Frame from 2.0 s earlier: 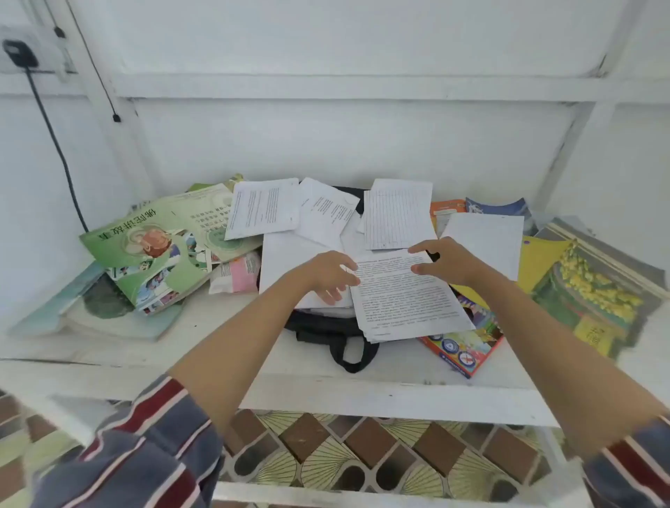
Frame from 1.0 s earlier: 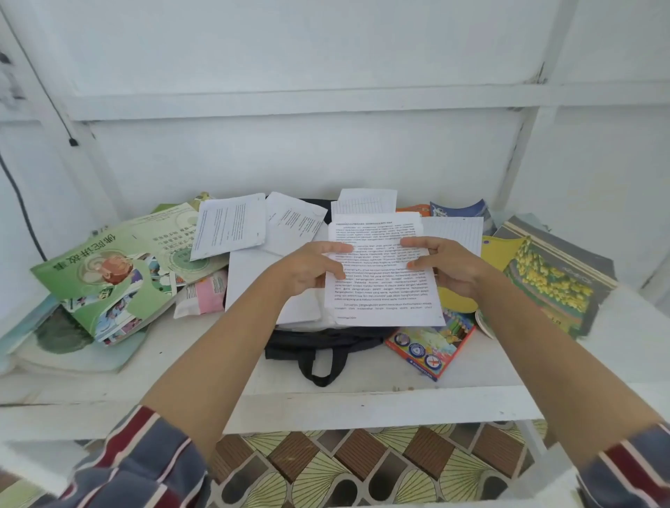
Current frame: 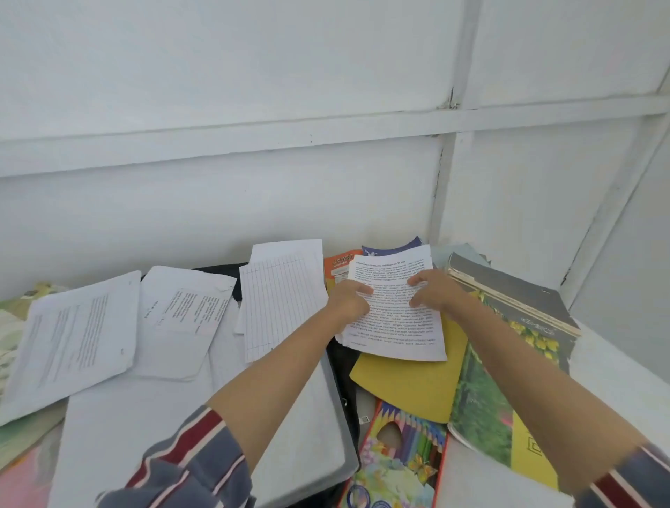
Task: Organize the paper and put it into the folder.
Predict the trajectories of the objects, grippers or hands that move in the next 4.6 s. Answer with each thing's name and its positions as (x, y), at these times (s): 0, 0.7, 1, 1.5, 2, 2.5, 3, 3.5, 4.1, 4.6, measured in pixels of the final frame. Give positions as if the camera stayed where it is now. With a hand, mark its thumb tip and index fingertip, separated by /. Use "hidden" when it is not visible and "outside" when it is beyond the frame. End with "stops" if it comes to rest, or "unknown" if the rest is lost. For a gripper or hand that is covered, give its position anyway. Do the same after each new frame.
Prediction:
stack of printed papers: (394, 304) (402, 294) (343, 272) (289, 305) (285, 307) (284, 284) (294, 289) (283, 270) (149, 303) (103, 343)
white lined paper sheet: hidden (415, 359) (351, 344) hidden hidden hidden hidden hidden hidden hidden
left hand: (363, 313)/(370, 292) (370, 307)/(375, 277) (314, 279)/(317, 254) (258, 307)/(261, 291) (257, 306)/(259, 287) (252, 284)/(256, 253) (267, 288)/(272, 268) (253, 273)/(261, 248) (108, 313)/(112, 275) (62, 352)/(70, 323)
right hand: (411, 303)/(409, 283) (422, 283)/(410, 265) (370, 261)/(360, 234) (314, 289)/(302, 266) (303, 291)/(301, 268) (304, 273)/(301, 245) (311, 285)/(308, 261) (310, 257)/(298, 230) (176, 298)/(172, 268) (137, 328)/(125, 306)

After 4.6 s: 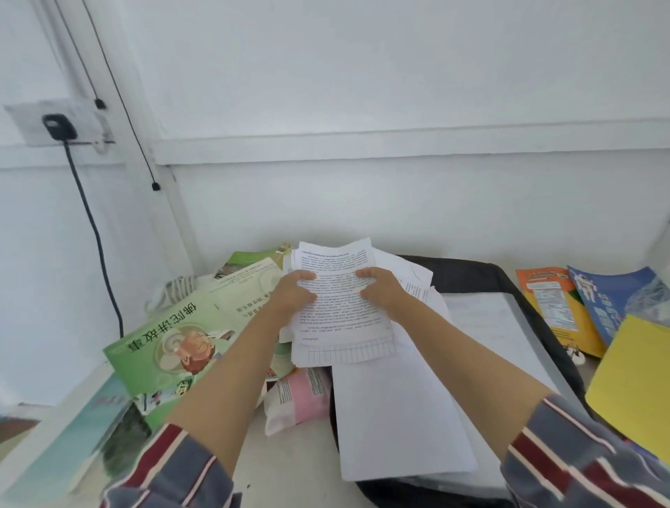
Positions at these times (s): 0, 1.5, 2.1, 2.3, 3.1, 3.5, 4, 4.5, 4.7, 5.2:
stack of printed papers: (338, 300) (391, 305) (392, 268) (393, 298) (393, 386) (399, 373) (420, 337) (420, 338) (419, 335) (461, 270)
left hand: (314, 299)/(317, 278) (376, 293)/(373, 274) (371, 265)/(363, 226) (368, 295)/(370, 259) (361, 380)/(351, 338) (362, 365)/(366, 322) (394, 331)/(392, 306) (393, 330)/(397, 306) (395, 324)/(401, 297) (421, 274)/(437, 234)
right hand: (366, 295)/(354, 274) (413, 309)/(415, 287) (417, 264)/(414, 237) (416, 290)/(410, 260) (427, 382)/(422, 344) (428, 365)/(431, 336) (449, 332)/(444, 308) (440, 334)/(435, 308) (440, 332)/(438, 307) (486, 275)/(497, 253)

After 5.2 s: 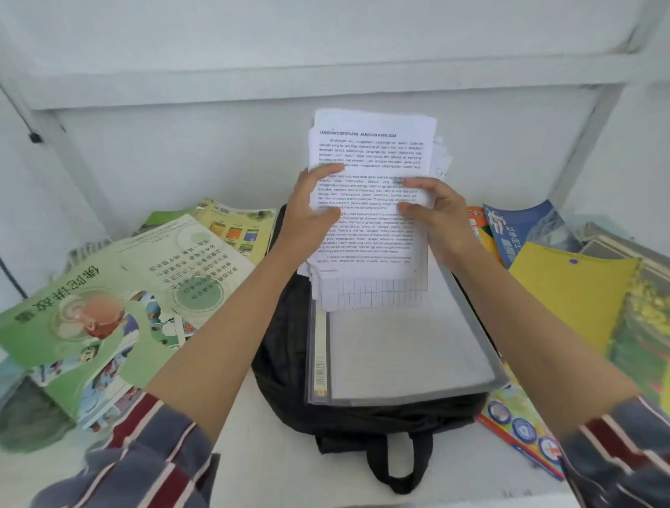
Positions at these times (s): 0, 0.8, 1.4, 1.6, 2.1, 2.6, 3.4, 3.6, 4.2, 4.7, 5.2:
stack of printed papers: (371, 205) (382, 205) (381, 216) (378, 221) (381, 224) (431, 233) (542, 249) (560, 246) (418, 254) (348, 287) (352, 292)
translucent plastic folder: (398, 330) (398, 330) (398, 330) (398, 330) (398, 330) (398, 330) (399, 318) (404, 324) (319, 323) (274, 315) (258, 330)
left hand: (334, 214)/(345, 170) (351, 238)/(362, 207) (359, 242)/(366, 213) (355, 263)/(364, 239) (355, 266)/(365, 243) (399, 248)/(407, 224) (479, 311)/(449, 266) (445, 281)/(442, 270) (189, 279)/(202, 257) (180, 283)/(171, 264) (276, 314)/(264, 274)
right hand: (396, 210)/(401, 185) (400, 236)/(400, 207) (399, 233)/(405, 205) (395, 244)/(396, 222) (395, 257)/(392, 235) (451, 242)/(449, 205) (572, 251)/(559, 219) (625, 254)/(563, 215) (435, 248)/(427, 216) (362, 295)/(356, 264) (363, 307)/(358, 278)

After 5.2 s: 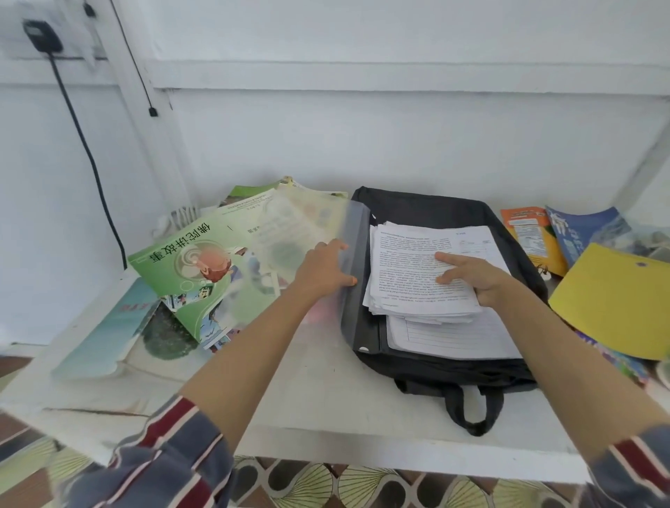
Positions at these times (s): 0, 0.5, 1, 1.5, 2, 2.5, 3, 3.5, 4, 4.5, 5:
stack of printed papers: (422, 270) (421, 272) (420, 257) (409, 270) (419, 272) (393, 257) (357, 262) (329, 259) (302, 253) (304, 258) (298, 250)
translucent plastic folder: (361, 283) (363, 284) (369, 280) (363, 285) (367, 283) (376, 306) (370, 296) (370, 296) (370, 296) (360, 279) (353, 273)
left hand: (356, 280)/(345, 246) (343, 275)/(354, 265) (339, 266)/(344, 251) (339, 267)/(341, 245) (338, 267)/(357, 254) (355, 285)/(358, 278) (355, 283)/(344, 251) (363, 278)/(345, 243) (362, 278)/(347, 242) (271, 249)/(251, 232) (278, 251)/(265, 241)
right hand: (434, 284)/(427, 258) (435, 284)/(429, 258) (443, 267)/(432, 235) (427, 278)/(414, 254) (438, 265)/(421, 246) (409, 263)/(403, 234) (384, 257)/(389, 228) (362, 271)/(363, 247) (355, 274)/(336, 257) (355, 270)/(342, 249) (344, 267)/(358, 233)

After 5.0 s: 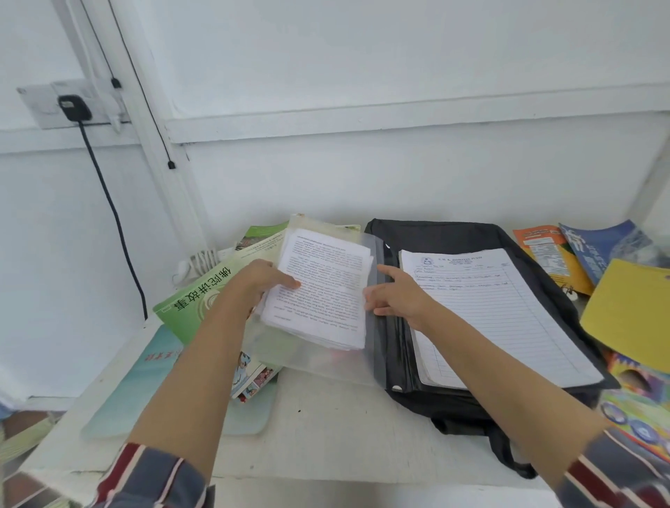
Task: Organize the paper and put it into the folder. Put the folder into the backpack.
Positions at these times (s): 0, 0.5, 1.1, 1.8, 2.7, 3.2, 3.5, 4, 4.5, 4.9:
stack of printed papers: (319, 287) (379, 293) (484, 305) (501, 309) (606, 264) outside outside outside outside outside
translucent plastic folder: (392, 316) (436, 320) (514, 318) (518, 321) (618, 276) outside outside outside outside outside
left hand: (300, 290)/(285, 280) (393, 236)/(386, 222) (424, 283)/(413, 278) (439, 303)/(389, 284) (532, 265)/(519, 244) (652, 289)/(620, 247) (643, 307)/(610, 277) (628, 309)/(597, 289) (621, 302)/(624, 295) (560, 267)/(551, 248)
right hand: (367, 302)/(376, 266) (405, 215)/(391, 239) (505, 300)/(510, 296) (516, 298)/(533, 286) (627, 268)/(622, 223) outside outside outside outside outside

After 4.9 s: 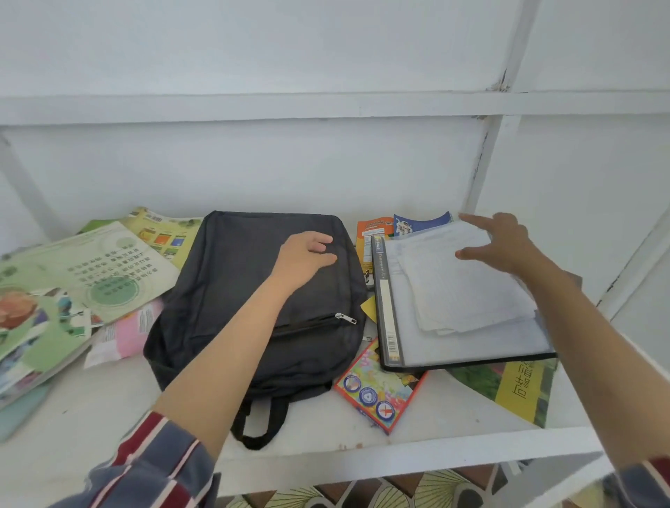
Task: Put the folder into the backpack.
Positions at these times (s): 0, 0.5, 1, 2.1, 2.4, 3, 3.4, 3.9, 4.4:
left hand: (334, 256)/(333, 239) (220, 376)/(240, 346) (221, 355)/(241, 323) (268, 313)/(279, 265) (265, 301)/(277, 263) (253, 280)/(269, 256) (241, 263)/(255, 237) (236, 261)/(249, 237) (237, 261)/(247, 232)
right hand: (455, 252)/(459, 213) (294, 390)/(268, 347) (285, 313)/(281, 328) (338, 270)/(353, 277) (341, 318)/(353, 309) (365, 289)/(372, 283) (365, 275)/(356, 276) (367, 279)/(360, 281) (352, 275)/(350, 276)

